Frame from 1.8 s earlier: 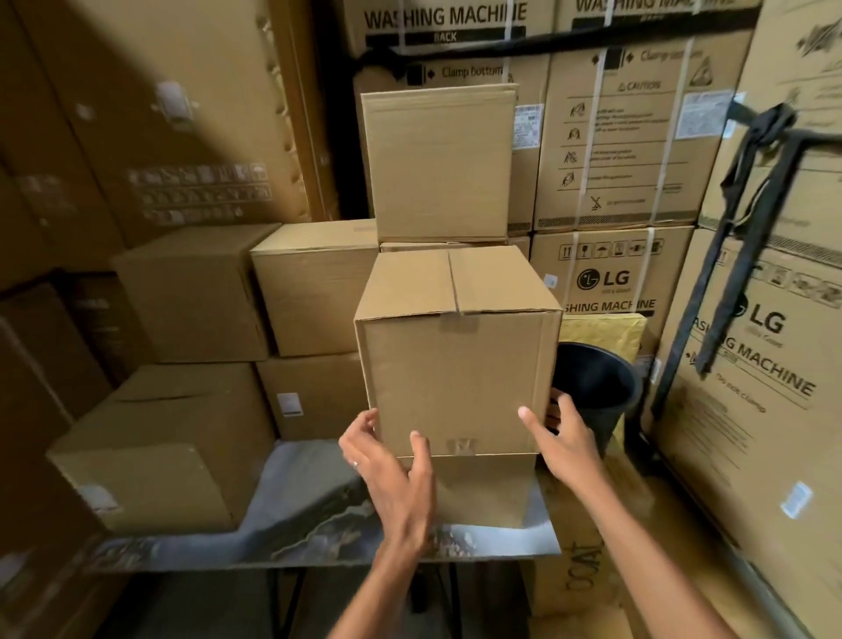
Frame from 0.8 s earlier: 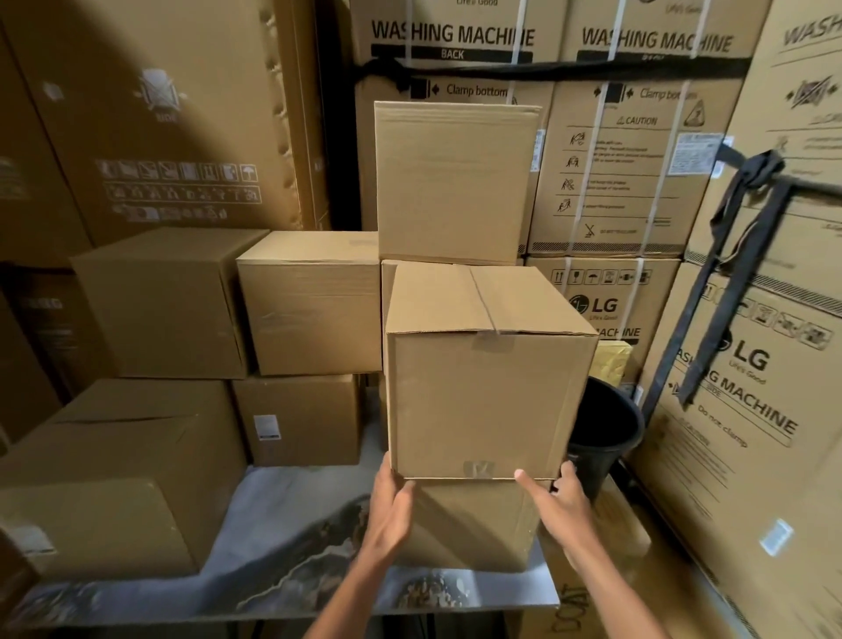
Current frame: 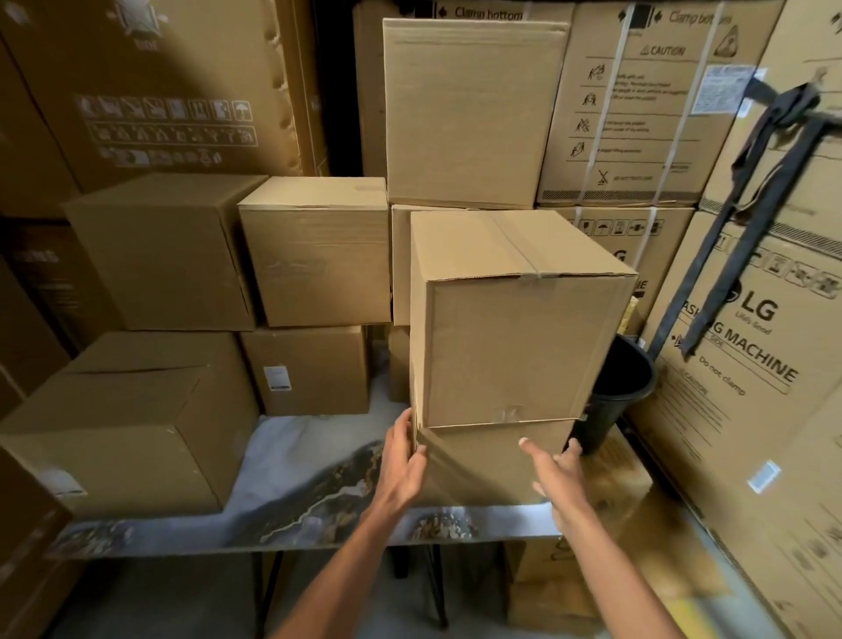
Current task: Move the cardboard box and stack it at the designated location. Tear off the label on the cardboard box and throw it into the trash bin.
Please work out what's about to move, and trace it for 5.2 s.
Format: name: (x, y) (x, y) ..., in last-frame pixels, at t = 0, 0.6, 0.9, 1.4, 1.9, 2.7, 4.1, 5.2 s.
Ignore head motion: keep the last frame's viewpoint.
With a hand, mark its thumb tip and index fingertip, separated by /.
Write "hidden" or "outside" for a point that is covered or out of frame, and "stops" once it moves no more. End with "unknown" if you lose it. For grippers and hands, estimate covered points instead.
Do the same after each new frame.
cardboard box with loose top seam: (134, 424) (134, 424) (134, 424) (121, 421) (130, 417) (183, 447) (284, 460) (284, 458)
white barcode label with tape: (61, 482) (61, 482) (61, 482) hidden hidden hidden (218, 496) (215, 486)
left hand: (426, 441)/(410, 409) (291, 486)/(288, 465) (199, 471)/(205, 455) (30, 420)/(35, 409) (21, 424)/(18, 419) (73, 466)/(61, 457) (153, 401)/(180, 390) (156, 394)/(184, 382)
right hand: (518, 440)/(573, 439) (358, 486)/(356, 481) (276, 462)/(274, 467) (161, 419)/(187, 418) (152, 410)/(173, 417) (235, 448)/(242, 451) (322, 366)/(366, 353) (214, 407)/(218, 391)

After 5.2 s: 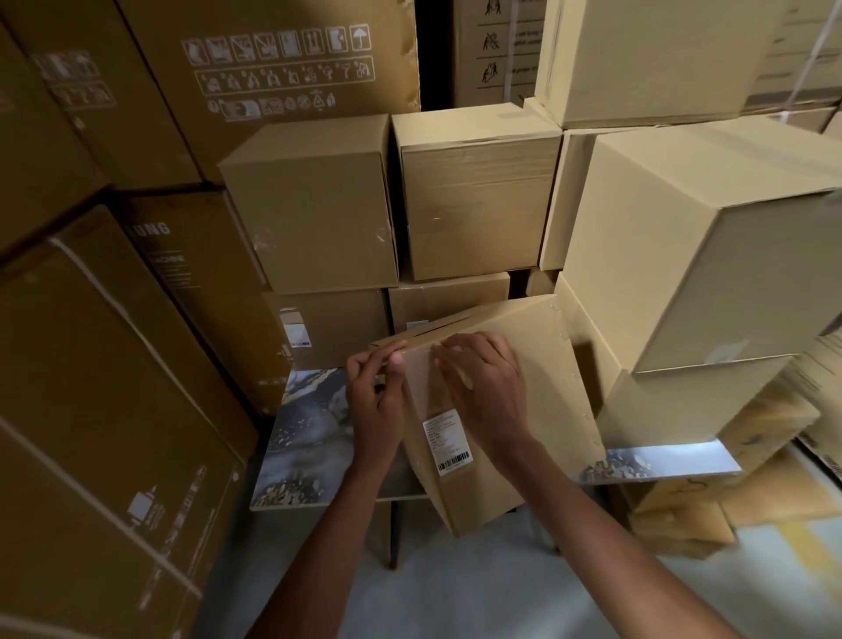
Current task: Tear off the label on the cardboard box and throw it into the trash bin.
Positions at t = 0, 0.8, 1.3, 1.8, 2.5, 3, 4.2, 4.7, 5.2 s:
cardboard box with loose top seam: (500, 411) (497, 411) (496, 412) (496, 412) (494, 409) (490, 405) (490, 395) stops
white barcode label with tape: (447, 441) (445, 442) (445, 441) (446, 442) (445, 441) (445, 437) (447, 436) (447, 437) (458, 455)
left hand: (394, 355)/(399, 342) (398, 356)/(400, 344) (394, 355)/(400, 342) (393, 353)/(399, 340) (393, 348)/(398, 340) (396, 370)/(417, 363) (444, 430)/(436, 416) (434, 427)/(432, 402) (446, 446)/(432, 405)
right hand: (442, 365)/(442, 349) (436, 362)/(436, 348) (441, 366)/(436, 358) (439, 369)/(438, 350) (455, 374)/(451, 346) (458, 372)/(449, 325) (461, 443)/(463, 364) (461, 433)/(465, 373) (473, 452)/(473, 393)

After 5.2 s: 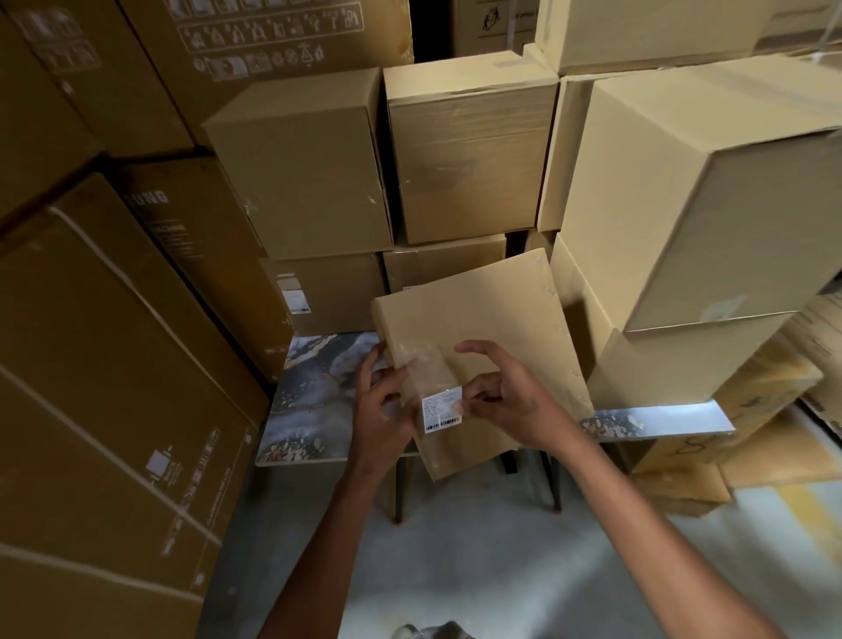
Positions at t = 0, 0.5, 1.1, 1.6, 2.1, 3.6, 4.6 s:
white barcode label with tape: (442, 410) (469, 422) (504, 418) (559, 435) (660, 466) (841, 224) (786, 250)
left hand: (433, 403)/(420, 363) (441, 396)/(433, 365) (444, 447)/(450, 406) (506, 475)/(508, 452) (596, 476)/(612, 467) outside outside
right hand: (457, 406)/(458, 350) (485, 422)/(489, 366) (518, 417)/(518, 365) (574, 438)/(572, 384) (678, 471)/(689, 431) outside (791, 258)/(819, 222)

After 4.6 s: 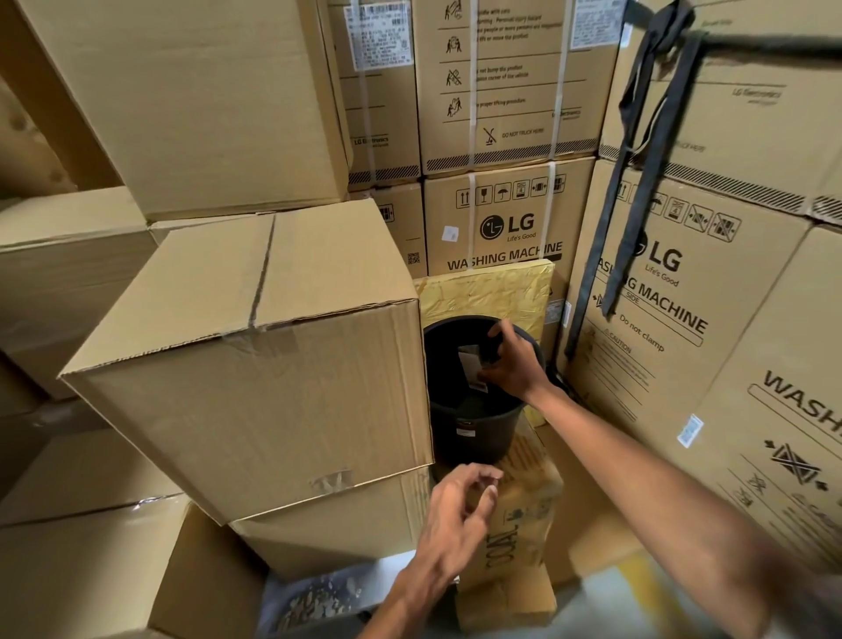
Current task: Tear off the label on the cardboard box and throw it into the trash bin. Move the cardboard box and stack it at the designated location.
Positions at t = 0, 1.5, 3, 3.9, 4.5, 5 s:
cardboard box with loose top seam: (112, 547) (112, 547) (142, 552) (158, 546) outside outside
left hand: (494, 488)/(504, 477) (433, 551)/(434, 505) outside outside outside unknown
right hand: (478, 377)/(494, 340) (447, 468)/(452, 452) (86, 614)/(208, 552) outside/(181, 605) outside unknown

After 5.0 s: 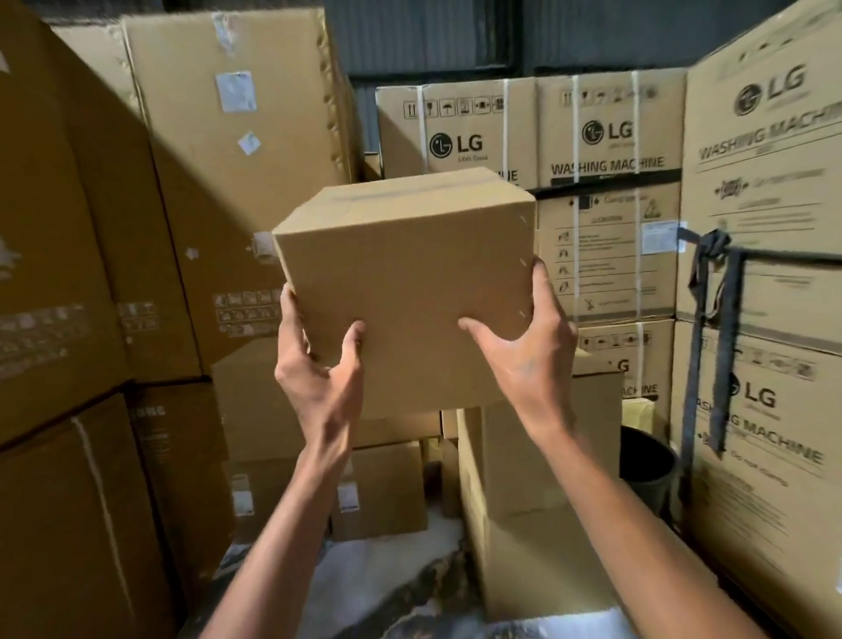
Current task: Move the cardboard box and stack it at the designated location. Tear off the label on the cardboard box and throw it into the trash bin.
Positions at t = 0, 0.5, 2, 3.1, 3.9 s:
cardboard box with loose top seam: (410, 292) (500, 282) (512, 306) (532, 297) (532, 297)
left hand: (358, 325)/(281, 284) (487, 289)/(418, 256) (515, 320)/(473, 270) (428, 436)/(418, 417) (305, 478)/(302, 464)
right hand: (462, 323)/(539, 263) (567, 286)/(640, 235) (588, 299)/(634, 260) (467, 429)/(471, 407) (347, 469)/(356, 459)

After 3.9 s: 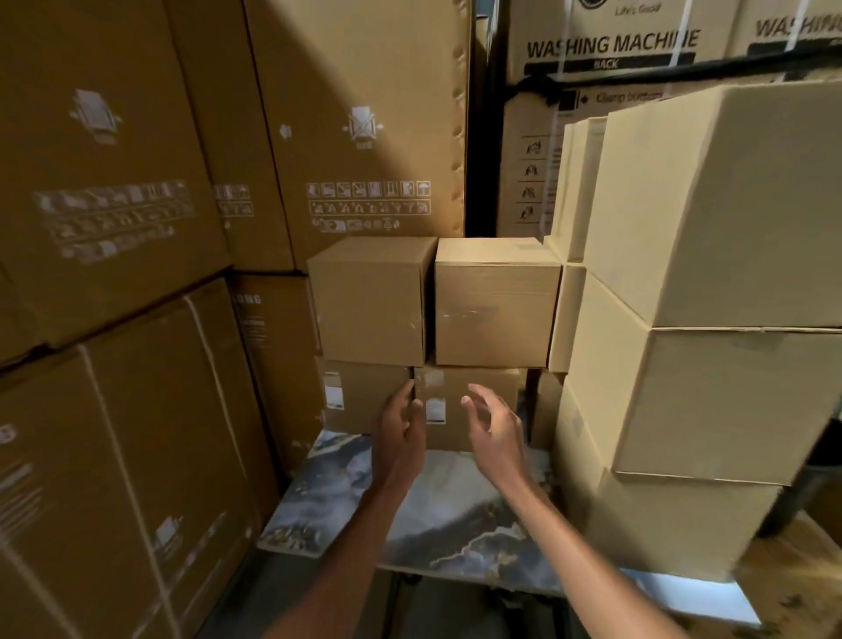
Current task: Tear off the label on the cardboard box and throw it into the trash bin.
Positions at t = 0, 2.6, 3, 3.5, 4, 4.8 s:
plain brown cardboard box: (372, 300) (332, 350) (368, 384) (397, 445) (415, 471) (437, 450)
left hand: (417, 397)/(411, 380) (261, 377)/(253, 385) (310, 435)/(278, 438) (337, 464)/(316, 461) (352, 476)/(340, 474) (411, 492)/(415, 451)
right hand: (464, 396)/(470, 384) (359, 362)/(385, 368) (438, 429)/(448, 434) (465, 454)/(477, 463) (476, 469)/(490, 482) (430, 439)/(453, 425)

